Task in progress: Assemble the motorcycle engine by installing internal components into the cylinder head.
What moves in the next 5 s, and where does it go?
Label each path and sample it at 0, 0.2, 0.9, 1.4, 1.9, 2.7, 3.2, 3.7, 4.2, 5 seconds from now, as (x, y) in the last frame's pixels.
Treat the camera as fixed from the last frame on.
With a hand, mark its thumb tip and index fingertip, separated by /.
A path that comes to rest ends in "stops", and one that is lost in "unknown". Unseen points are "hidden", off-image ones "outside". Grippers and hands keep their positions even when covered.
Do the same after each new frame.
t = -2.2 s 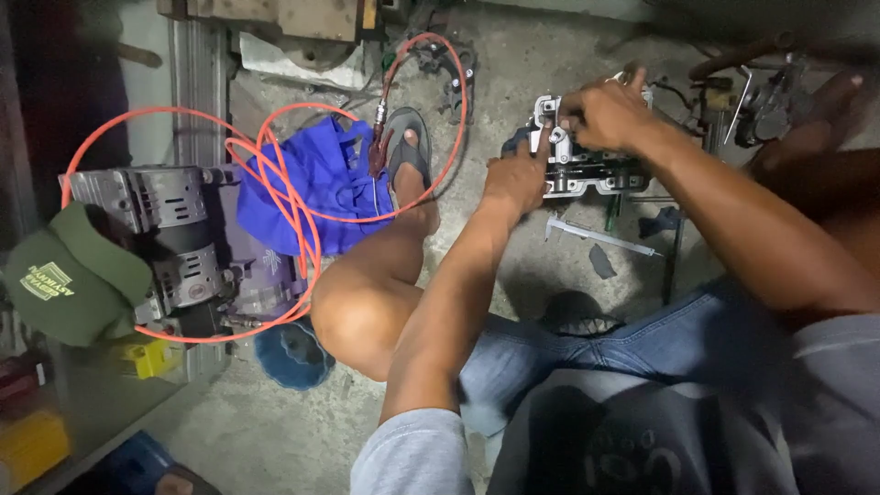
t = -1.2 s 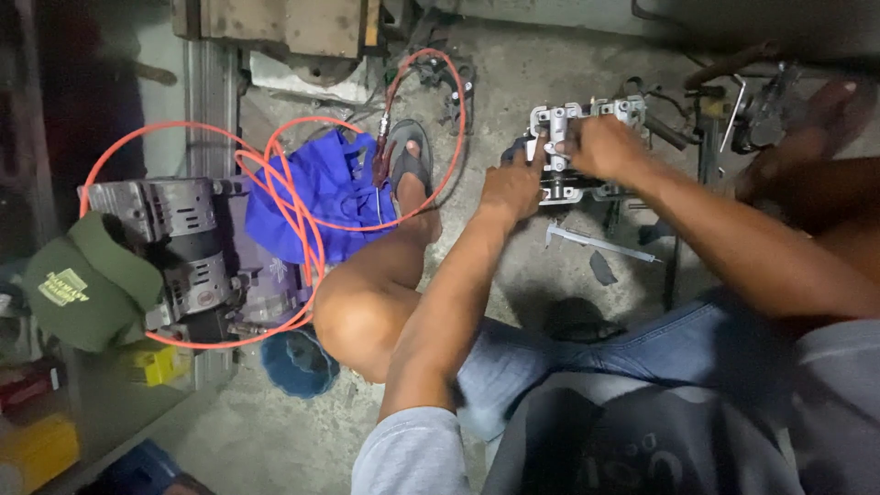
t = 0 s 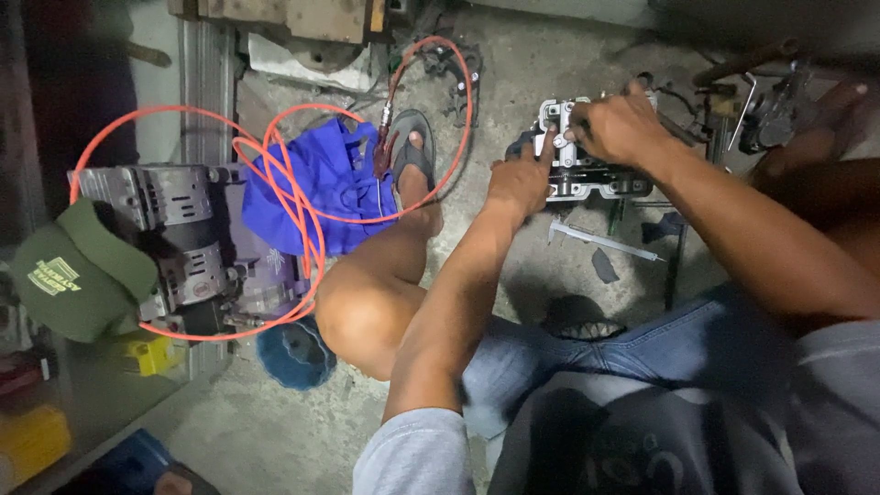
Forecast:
small silver combination wrench: (588, 129) (579, 174) (588, 126) (584, 163) (595, 129) (593, 133) (597, 129) (588, 124) (588, 147) (589, 127)
right hand: (574, 135)/(576, 119) (566, 151)/(570, 153) (575, 133)/(574, 116) (570, 151)/(573, 149) (580, 134)/(575, 119) (580, 142)/(604, 151) (578, 131)/(583, 133) (581, 136)/(584, 126) (574, 150)/(590, 153) (577, 136)/(571, 122)

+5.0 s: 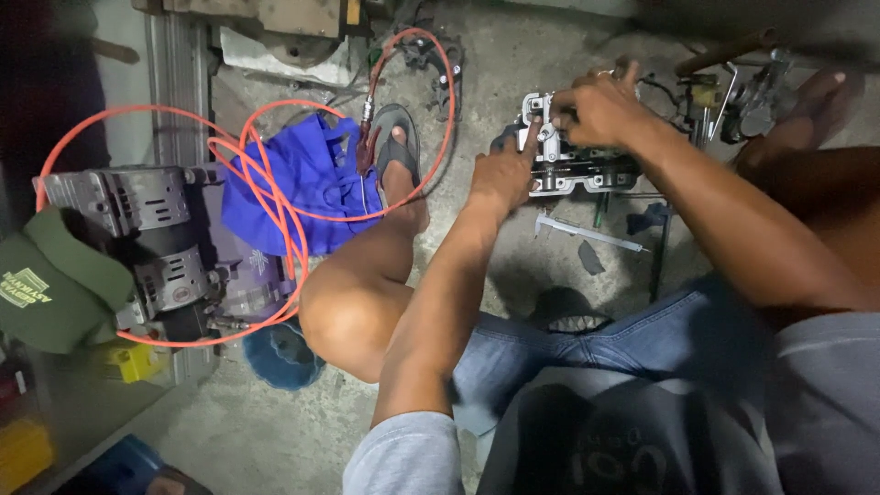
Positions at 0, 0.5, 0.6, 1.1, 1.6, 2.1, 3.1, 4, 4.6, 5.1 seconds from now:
small silver combination wrench: (572, 117) (570, 127) (570, 132) (572, 121) (566, 123) (577, 143) (570, 136) (571, 133) (573, 165) (575, 119)
right hand: (560, 127)/(554, 112) (568, 134)/(556, 125) (565, 140)/(561, 140) (556, 126)/(556, 119) (556, 134)/(554, 105) (561, 146)/(563, 139) (565, 141)/(561, 128) (566, 138)/(562, 131) (565, 156)/(563, 159) (560, 124)/(564, 109)

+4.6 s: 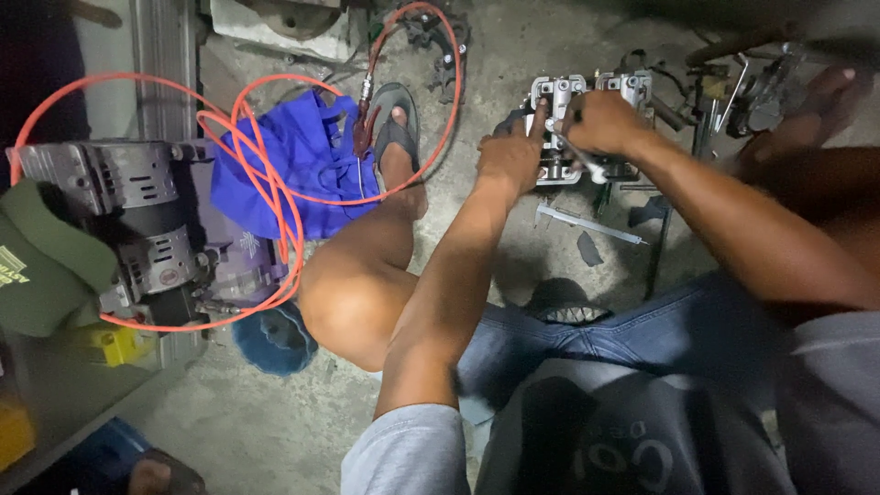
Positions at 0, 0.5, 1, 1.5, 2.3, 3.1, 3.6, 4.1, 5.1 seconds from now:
small silver combination wrench: (576, 151) (581, 104) (575, 104) (575, 107) (570, 155) (572, 112) (575, 146) (575, 107) (578, 104)
left hand: (523, 168)/(542, 105) (530, 157)/(535, 120) (537, 146)/(546, 120) stops
right hand: (569, 142)/(567, 145) (565, 108)/(569, 92) (565, 115)/(582, 103) (571, 109)/(565, 90) (565, 139)/(563, 139) (564, 117)/(575, 117) (554, 129)/(564, 136) (564, 112)/(565, 100) (567, 111)/(565, 97)

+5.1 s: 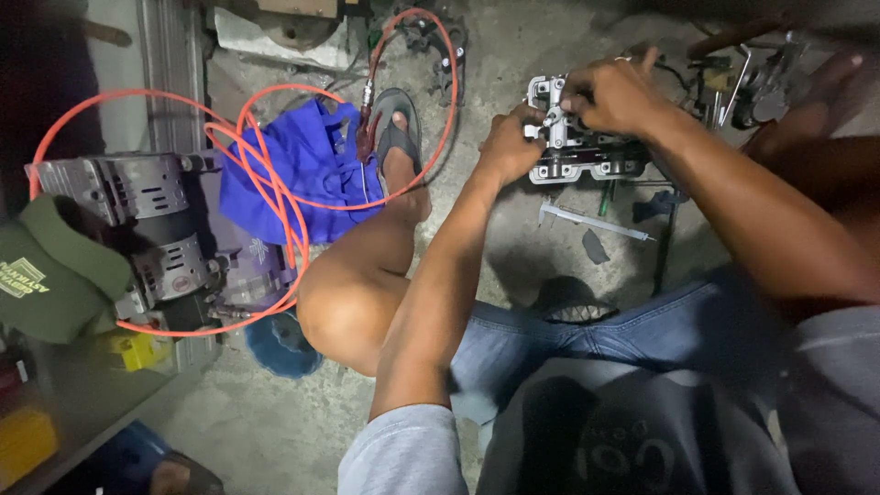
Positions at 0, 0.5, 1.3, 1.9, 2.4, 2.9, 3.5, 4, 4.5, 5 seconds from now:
small silver combination wrench: (577, 102) (572, 106) (578, 147) (574, 102) (575, 123) (578, 104) (573, 106) (573, 107) (571, 150) (574, 107)
right hand: (566, 109)/(564, 95) (568, 111)/(564, 100) (563, 133)/(567, 138) (570, 109)/(571, 97) (560, 126)/(585, 129) (562, 108)/(567, 87) (571, 111)/(570, 102) (575, 116)/(610, 121) (550, 131)/(562, 139) (567, 114)/(564, 97)

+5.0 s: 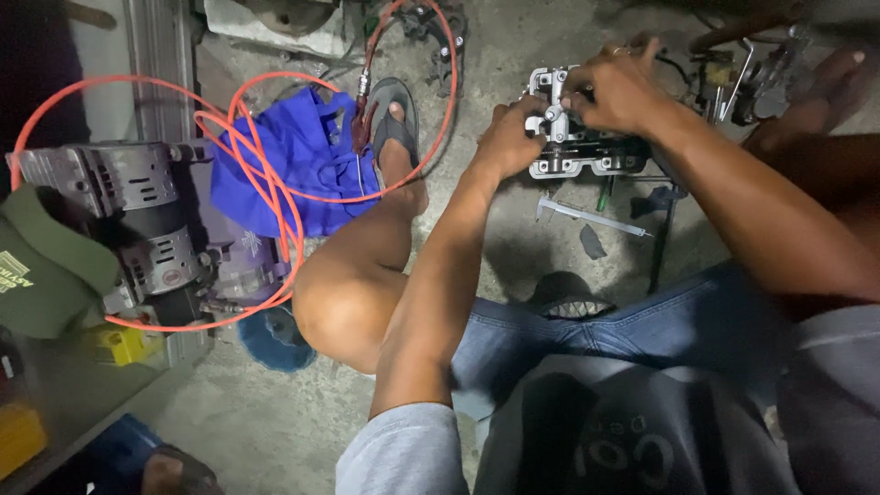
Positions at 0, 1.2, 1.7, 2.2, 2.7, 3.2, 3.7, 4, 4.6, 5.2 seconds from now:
small silver combination wrench: (577, 99) (578, 94) (576, 109) (585, 134) (577, 100) (577, 106) (579, 95) (579, 107) (584, 92) (577, 104)
right hand: (570, 106)/(567, 88) (568, 100)/(570, 76) (583, 122)/(603, 127) (552, 113)/(570, 132) (567, 106)/(573, 97) (572, 107)/(585, 105) (565, 96)/(617, 108) (565, 113)/(610, 110) (568, 94)/(578, 88) (567, 108)/(607, 124)

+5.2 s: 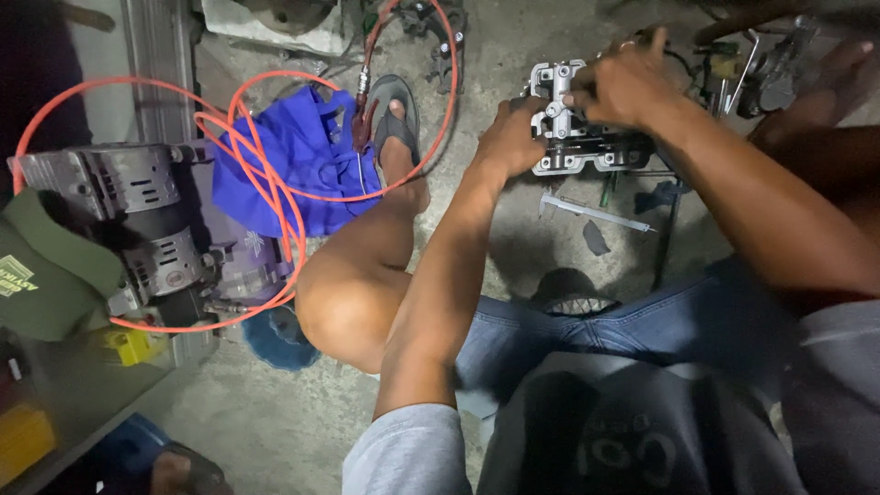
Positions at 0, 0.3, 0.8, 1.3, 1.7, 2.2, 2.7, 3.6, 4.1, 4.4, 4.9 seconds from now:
small silver combination wrench: (577, 98) (581, 123) (588, 89) (583, 95) (577, 139) (586, 92) (578, 115) (585, 99) (586, 133) (587, 94) (582, 108)
right hand: (567, 102)/(608, 118) (560, 120)/(609, 136) (589, 96)/(592, 90) (583, 102)/(578, 83) (564, 129)/(573, 133) (587, 99)/(582, 80) (585, 124)/(615, 139) (576, 103)/(593, 104) (564, 118)/(572, 130) (574, 99)/(587, 94) (577, 113)/(615, 130)

